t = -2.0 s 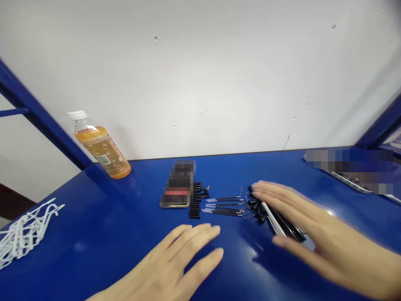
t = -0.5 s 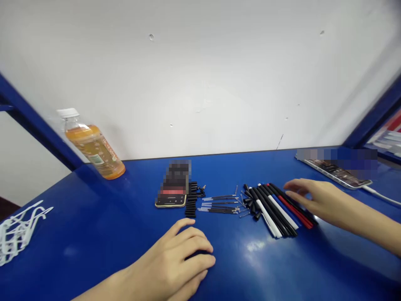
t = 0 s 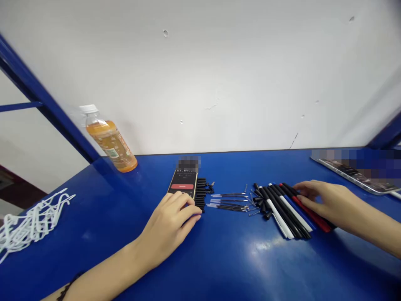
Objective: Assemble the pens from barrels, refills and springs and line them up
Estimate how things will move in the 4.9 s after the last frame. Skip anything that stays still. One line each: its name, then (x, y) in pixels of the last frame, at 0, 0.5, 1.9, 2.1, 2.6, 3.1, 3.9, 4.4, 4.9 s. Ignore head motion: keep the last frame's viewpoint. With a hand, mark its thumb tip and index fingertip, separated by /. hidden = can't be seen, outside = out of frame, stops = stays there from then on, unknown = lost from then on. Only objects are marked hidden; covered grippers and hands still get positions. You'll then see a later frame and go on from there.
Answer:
black pen barrel: (307, 203) (315, 195) (267, 219) (270, 225) (271, 222) (257, 219) (255, 226) (287, 213) (276, 214)
left hand: (197, 214)/(202, 215) (198, 218)/(201, 224) (217, 178)/(221, 178) (217, 180)/(214, 182) (224, 175)/(221, 180) (241, 199)/(239, 207) (247, 207)/(255, 213) (224, 205)/(222, 209) (225, 181)/(224, 191)
right hand: (296, 195)/(292, 193) (303, 182)/(294, 178) (259, 216)/(248, 202) (260, 219)/(249, 203) (260, 221)/(247, 205) (253, 224)/(240, 209) (255, 229)/(241, 215) (272, 201)/(259, 190) (263, 213)/(251, 200)

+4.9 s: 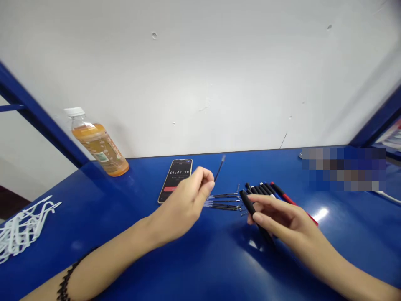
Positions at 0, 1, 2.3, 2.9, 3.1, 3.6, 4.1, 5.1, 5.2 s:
black pen barrel: (256, 216) (233, 218) (201, 220) (201, 221) (200, 220) (204, 229) (200, 240) (201, 216) (202, 220)
thin pen refill: (216, 176) (221, 187) hidden hidden hidden hidden hidden hidden hidden
small metal spring: hidden hidden (231, 205) (229, 208) (231, 206) (229, 221) hidden hidden hidden
left hand: (214, 184)/(213, 193) (240, 209)/(238, 208) (214, 217)/(222, 213) (214, 218)/(222, 215) (213, 216)/(220, 213) (218, 229)/(229, 225) (215, 230)/(233, 220) (213, 214)/(217, 208) (215, 217)/(219, 211)
right hand: (251, 213)/(241, 201) (245, 203)/(247, 208) (240, 204)/(235, 209) (240, 208)/(235, 212) (241, 205)/(236, 209) (235, 220)/(229, 220) (235, 219)/(230, 205) (238, 201)/(240, 200) (239, 205)/(236, 203)

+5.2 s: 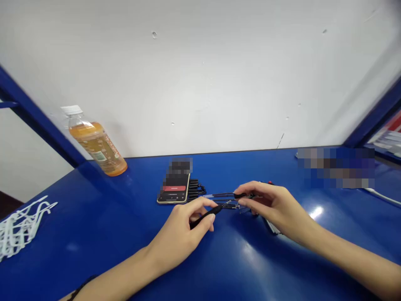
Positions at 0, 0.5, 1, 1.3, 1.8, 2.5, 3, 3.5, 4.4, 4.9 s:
black pen barrel: (202, 218) (201, 221) (201, 223) (201, 226) (201, 225) (213, 226) (216, 216) (222, 211) (235, 177) (223, 189)
black pen tip cone: (240, 196) (238, 204) (231, 217) (230, 222) (234, 218) hidden hidden hidden hidden hidden
small black pen clicker: hidden hidden hidden hidden hidden hidden hidden hidden (198, 170) (199, 188)
left hand: (215, 215)/(219, 210) (216, 218)/(223, 213) (219, 224)/(228, 218) (218, 227)/(226, 227) (217, 226)/(224, 221) (215, 214)/(221, 246) (211, 214)/(220, 221) (211, 216)/(217, 209) (198, 172)/(198, 174) (201, 188)/(200, 187)
right hand: (239, 203)/(236, 201) (237, 207)/(232, 207) (232, 221)/(228, 220) (231, 225)/(227, 227) (234, 230)/(228, 223) (250, 218)/(242, 216) (250, 217)/(246, 220) (246, 211)/(251, 226) (255, 182)/(248, 181) (252, 192)/(242, 194)

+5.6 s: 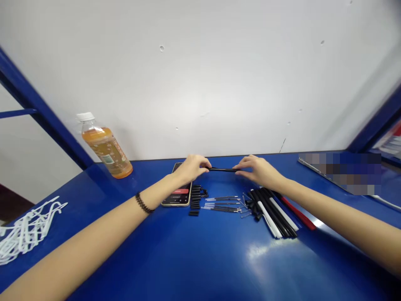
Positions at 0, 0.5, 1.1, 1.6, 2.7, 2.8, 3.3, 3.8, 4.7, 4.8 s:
red pen barrel with black grip: (296, 212) (296, 212) (287, 186) (244, 245) (256, 213) (256, 213) (248, 233) (247, 232) (259, 209) (258, 209)
thin pen refill: hidden hidden hidden hidden hidden hidden (209, 186) (226, 203) (245, 178) (244, 178)
left hand: (210, 172)/(213, 170) (195, 184)/(195, 187) (194, 215)/(195, 219) (209, 205)/(212, 202) (220, 209)/(217, 211) (220, 210)/(216, 212) (211, 183)/(210, 192) (227, 209)/(229, 203) (243, 215)/(242, 215) (242, 214)/(242, 211)
right hand: (238, 173)/(233, 171) (278, 183)/(277, 184) (280, 182)/(276, 182) (237, 238)/(235, 243) (251, 204)/(245, 203) (251, 205)/(246, 204) (243, 227)/(240, 230) (242, 228)/(238, 230) (255, 204)/(246, 194) (254, 205)/(245, 196)

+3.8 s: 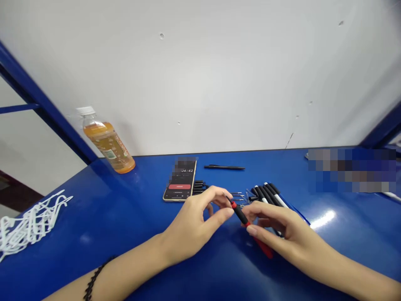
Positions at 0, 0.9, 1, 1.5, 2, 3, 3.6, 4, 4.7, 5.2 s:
red pen barrel with black grip: (251, 229) (264, 206) (263, 206) (263, 213) (263, 201) (264, 192) (224, 188) (208, 187) stops
thin pen refill: (229, 199) (249, 173) (248, 173) hidden hidden hidden hidden hidden hidden hidden
thin pen refill: hidden hidden hidden hidden (212, 186) (225, 180) (229, 182) (232, 184) stops
left hand: (230, 206)/(232, 199) (246, 211)/(245, 211) (246, 210)/(245, 207) (235, 205)/(236, 204) (193, 182)/(194, 187) (223, 179)/(221, 181) (224, 180)/(230, 187) (202, 197)/(222, 194) (213, 191)/(210, 199) (198, 190)/(206, 194)
right hand: (245, 224)/(241, 227) (259, 200)/(250, 190) (259, 202)/(249, 192) (250, 212)/(239, 211) (255, 201)/(245, 200) (260, 191)/(247, 187) (223, 196)/(228, 196) (232, 191)/(223, 194) (227, 207)/(219, 202) (226, 203)/(217, 201)

